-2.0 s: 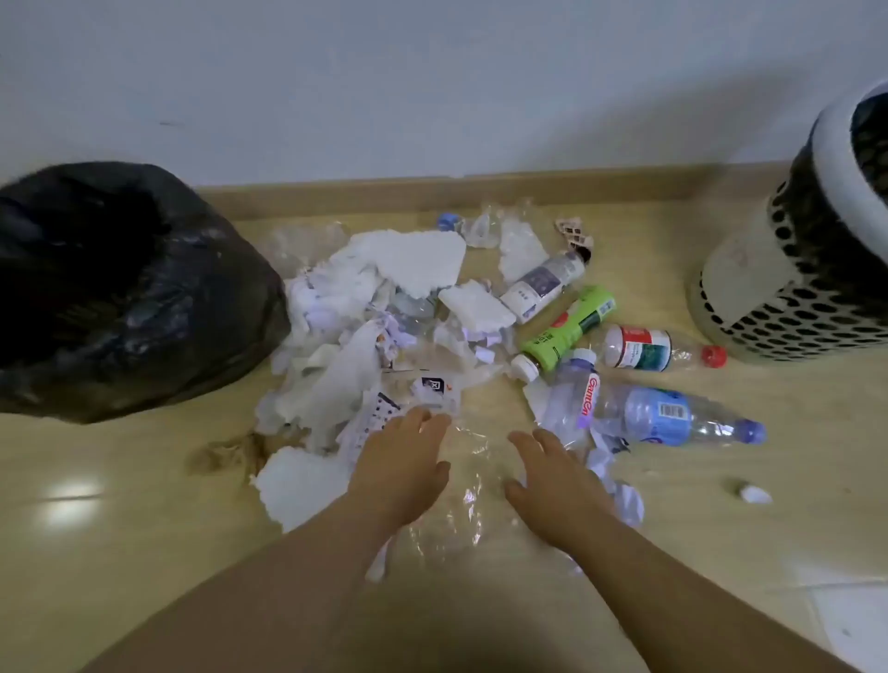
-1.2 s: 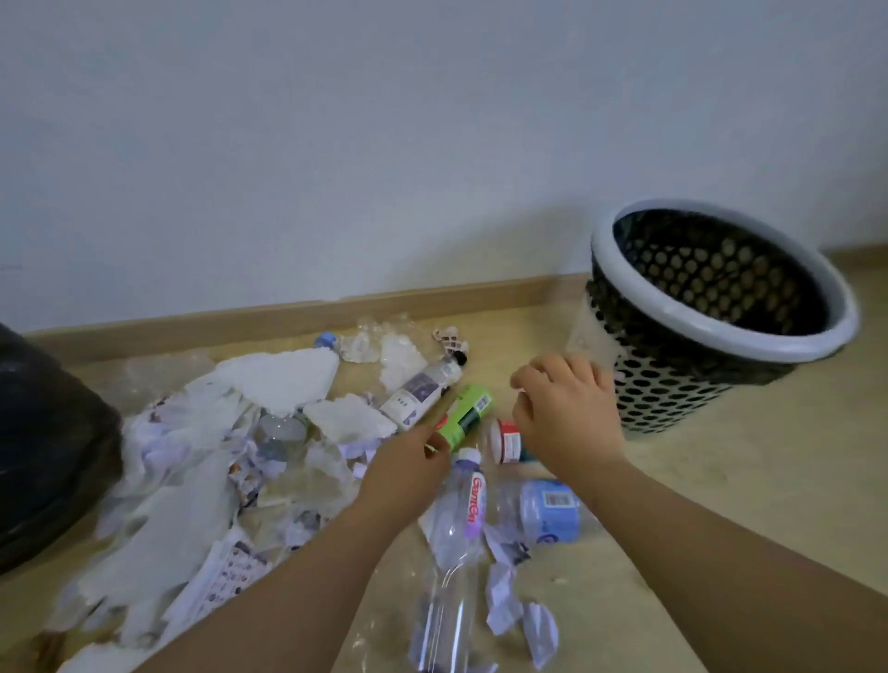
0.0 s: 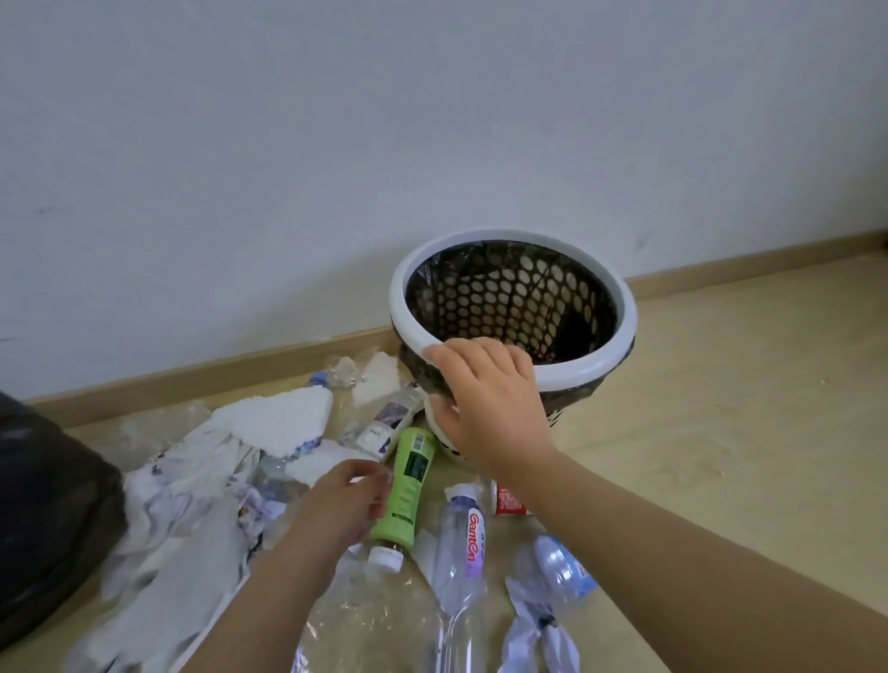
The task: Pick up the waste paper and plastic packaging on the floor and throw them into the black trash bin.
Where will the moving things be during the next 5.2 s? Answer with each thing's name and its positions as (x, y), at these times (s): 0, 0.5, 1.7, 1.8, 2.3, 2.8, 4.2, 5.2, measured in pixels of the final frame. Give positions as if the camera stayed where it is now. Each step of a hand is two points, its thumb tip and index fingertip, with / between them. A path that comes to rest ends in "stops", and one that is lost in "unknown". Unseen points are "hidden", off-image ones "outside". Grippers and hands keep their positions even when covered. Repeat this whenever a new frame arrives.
crumpled white paper scraps: (534, 631) (534, 631) outside outside (523, 624) (515, 642) (492, 669) (235, 548)
left hand: (382, 471)/(390, 470) (462, 630)/(461, 620) (476, 668)/(484, 641) (471, 670)/(497, 622) outside (456, 662)/(459, 646) (475, 667)/(473, 665) (194, 567)/(191, 596)
right hand: (438, 389)/(430, 348) outside/(559, 669) outside outside (533, 657)/(506, 617) (525, 656)/(534, 594) (504, 670)/(494, 643) (218, 543)/(211, 574)

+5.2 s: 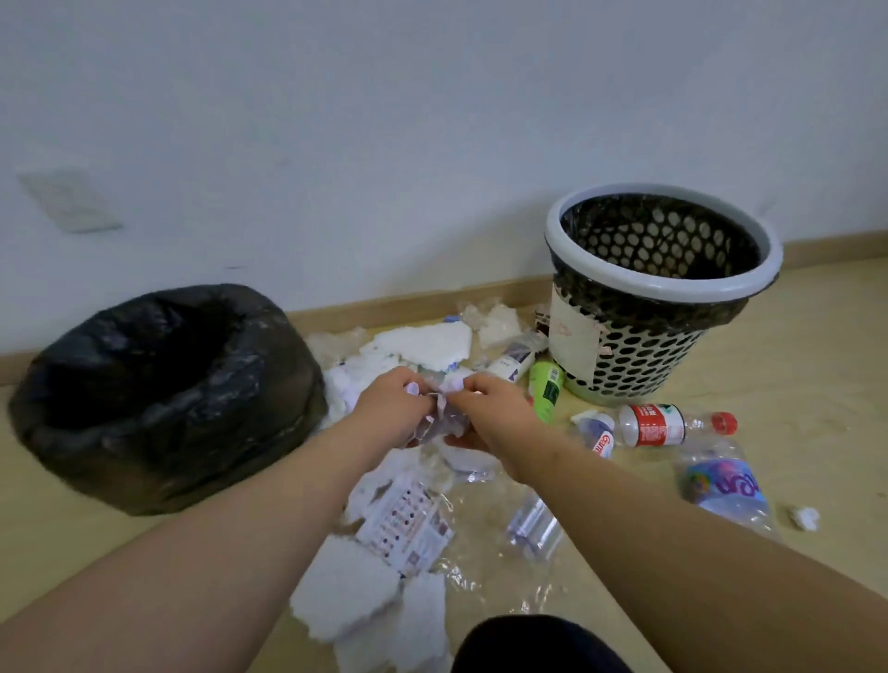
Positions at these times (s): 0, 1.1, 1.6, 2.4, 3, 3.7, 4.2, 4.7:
crumpled white paper scraps: (444, 402) (147, 387) (153, 405) hidden hidden hidden hidden hidden
left hand: (427, 404)/(435, 416) (103, 384)/(100, 401) (100, 333)/(92, 334) (220, 549)/(239, 541) (216, 534)/(251, 515) (286, 613)/(308, 598) (345, 590)/(360, 555) (402, 591)/(414, 529)
right hand: (445, 388)/(446, 405) (143, 388)/(135, 380) (167, 338)/(176, 311) (286, 529)/(261, 522) (296, 534)/(292, 518) (372, 611)/(378, 579) (407, 627)/(396, 562) (446, 607)/(442, 581)

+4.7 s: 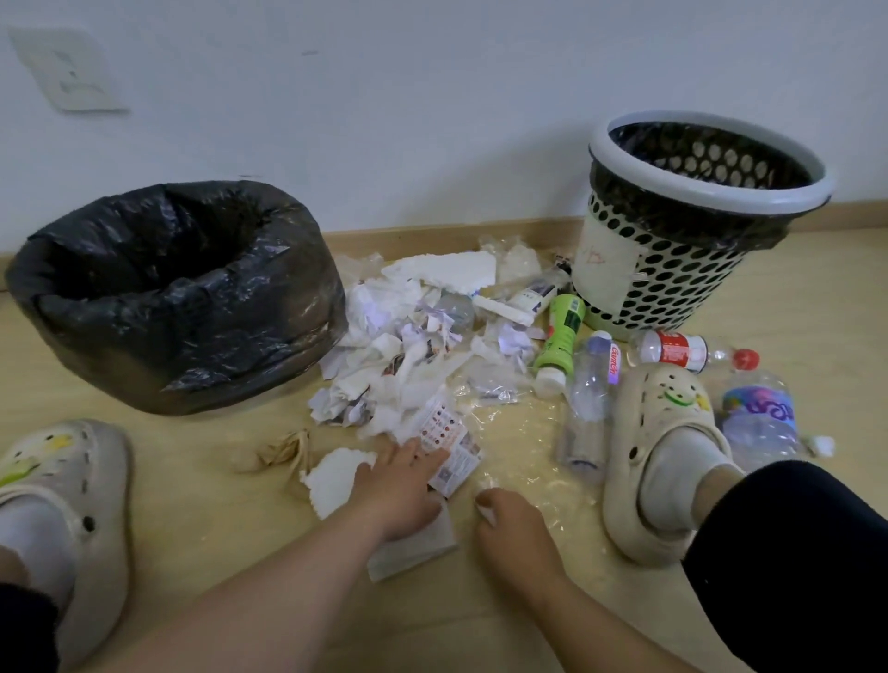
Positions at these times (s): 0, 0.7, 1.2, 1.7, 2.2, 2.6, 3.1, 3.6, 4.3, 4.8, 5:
rounded white foam piece: (340, 480) (367, 534) (362, 470) (418, 301) (517, 294) (511, 304) (541, 300) (510, 232) hidden hidden hidden
triangular white foam piece: (447, 271) (447, 271) (447, 271) (447, 271) (447, 271) (447, 269) (466, 257) (440, 234) (225, 210) (252, 277) (209, 280)
left hand: (436, 495)/(445, 440) (375, 527)/(339, 484) (353, 443)/(337, 450) (358, 278)/(357, 289) (449, 287)/(448, 287) (464, 273)/(426, 287) (453, 250)/(439, 248) (403, 206)/(407, 212) (132, 197)/(119, 204) (189, 203)/(185, 221) (204, 202)/(192, 185)
right hand: (482, 511)/(473, 490) (415, 528)/(410, 491) (407, 435)/(423, 427) (447, 291)/(452, 290) (535, 295)/(535, 302) (530, 305)/(532, 312) (563, 295)/(568, 297) (531, 239)/(524, 240) (307, 193)/(297, 215) (350, 230)/(338, 242) (355, 229)/(343, 239)

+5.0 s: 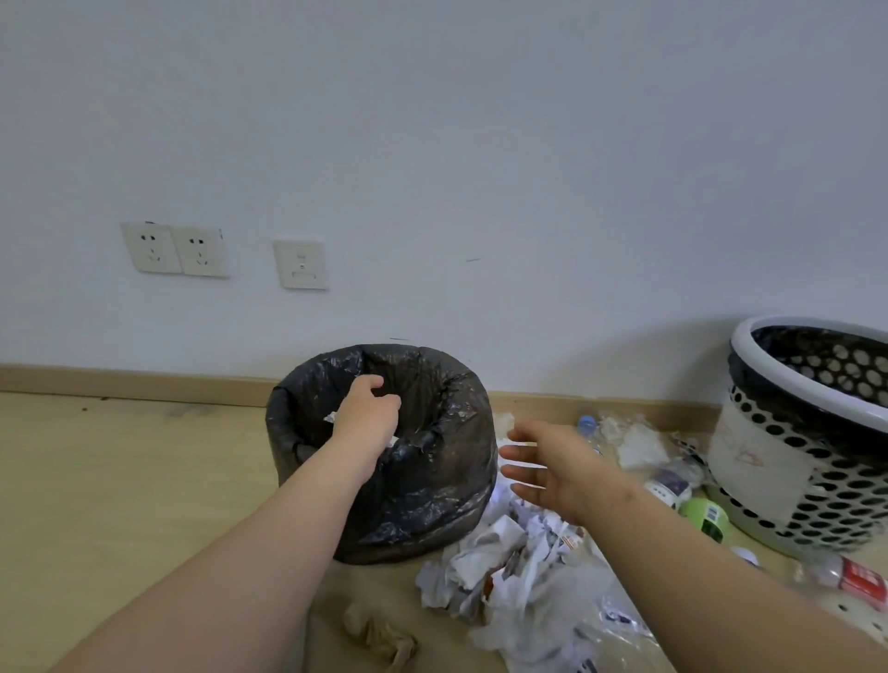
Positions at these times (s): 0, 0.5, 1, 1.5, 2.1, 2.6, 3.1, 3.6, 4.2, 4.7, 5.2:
clear plastic film: (610, 624) (610, 624) (610, 624) (578, 604) (656, 552) (584, 470) (565, 437) (584, 442) (542, 475) (555, 475) (561, 511)
left hand: (390, 392)/(379, 371) (509, 479)/(514, 446) (461, 521)/(429, 483) (549, 597)/(540, 523) (662, 457)/(615, 397) (552, 436)/(553, 420) (563, 400)/(548, 433) (588, 420)/(554, 431) (518, 470)/(522, 449) (539, 475)/(543, 457) (541, 491)/(543, 472)
right hand: (512, 431)/(502, 441) (554, 484)/(550, 484) (583, 554)/(574, 530) (595, 618)/(576, 530) (638, 465)/(644, 437) (645, 453)/(648, 453) (591, 479)/(596, 470) (605, 447)/(601, 443) (621, 510)/(612, 506) (651, 495)/(641, 484) (644, 505)/(626, 495)

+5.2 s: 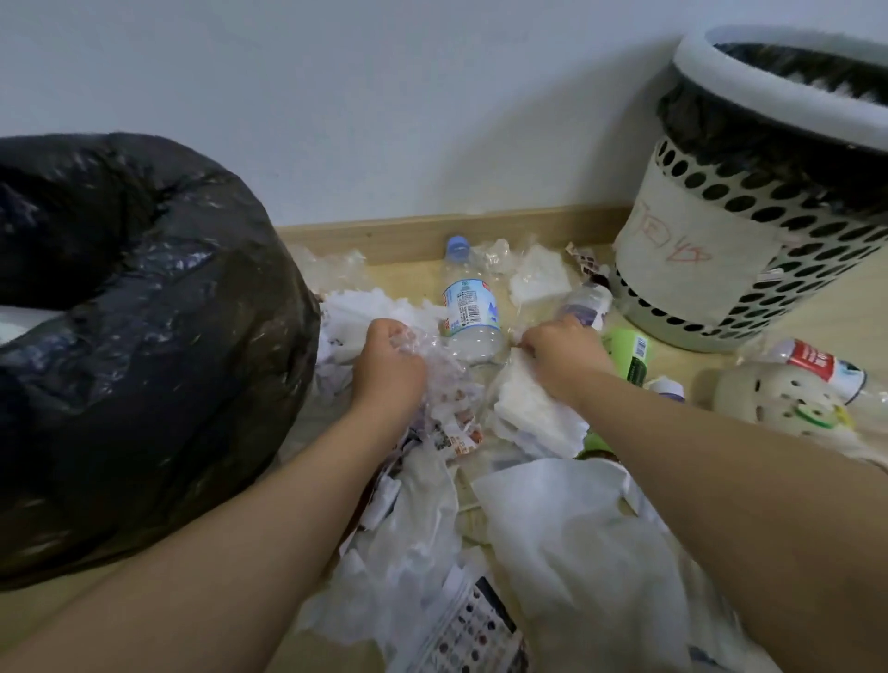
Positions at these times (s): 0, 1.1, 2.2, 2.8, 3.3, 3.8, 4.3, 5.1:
bin with black bag: (139, 347) (139, 347) (139, 347) (139, 347) (139, 347) (139, 347) (38, 349) outside
clear plastic film: (441, 377) (166, 279) outside outside (142, 317) (87, 292) outside outside
left hand: (408, 360)/(407, 333) (156, 215)/(101, 181) outside outside (77, 331)/(56, 308) outside (156, 444)/(202, 373) outside/(197, 573)

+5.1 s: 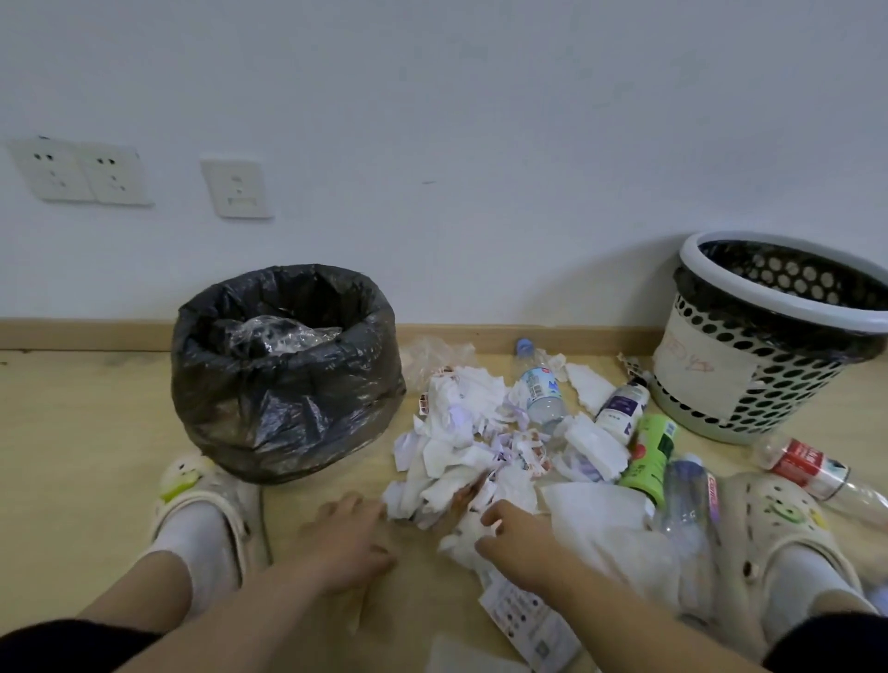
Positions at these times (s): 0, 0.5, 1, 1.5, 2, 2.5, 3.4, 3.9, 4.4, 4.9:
white and orange printed packet: (530, 624) (530, 624) (530, 624) (536, 567) (536, 586) (513, 579) (403, 493) (393, 497) (432, 489) (467, 491)
small dark printed wrapper: hidden hidden hidden hidden hidden hidden (482, 514) (468, 517) (510, 491) (478, 471)
left hand: (397, 554)/(390, 503) (428, 609)/(417, 559) (480, 672)/(471, 621) (489, 563)/(479, 530) (492, 598)/(528, 519) (475, 557)/(486, 547) (384, 500)/(390, 498) (381, 513)/(386, 505) (414, 486)/(424, 480) (454, 460)/(470, 463)
right hand: (480, 535)/(478, 522) (514, 633)/(504, 562) (537, 644)/(523, 589) (546, 572)/(538, 552) (559, 557)/(544, 538) (547, 555)/(528, 538) (516, 517)/(514, 530) (484, 510)/(499, 475) (531, 460)/(536, 458) (477, 502)/(472, 497)

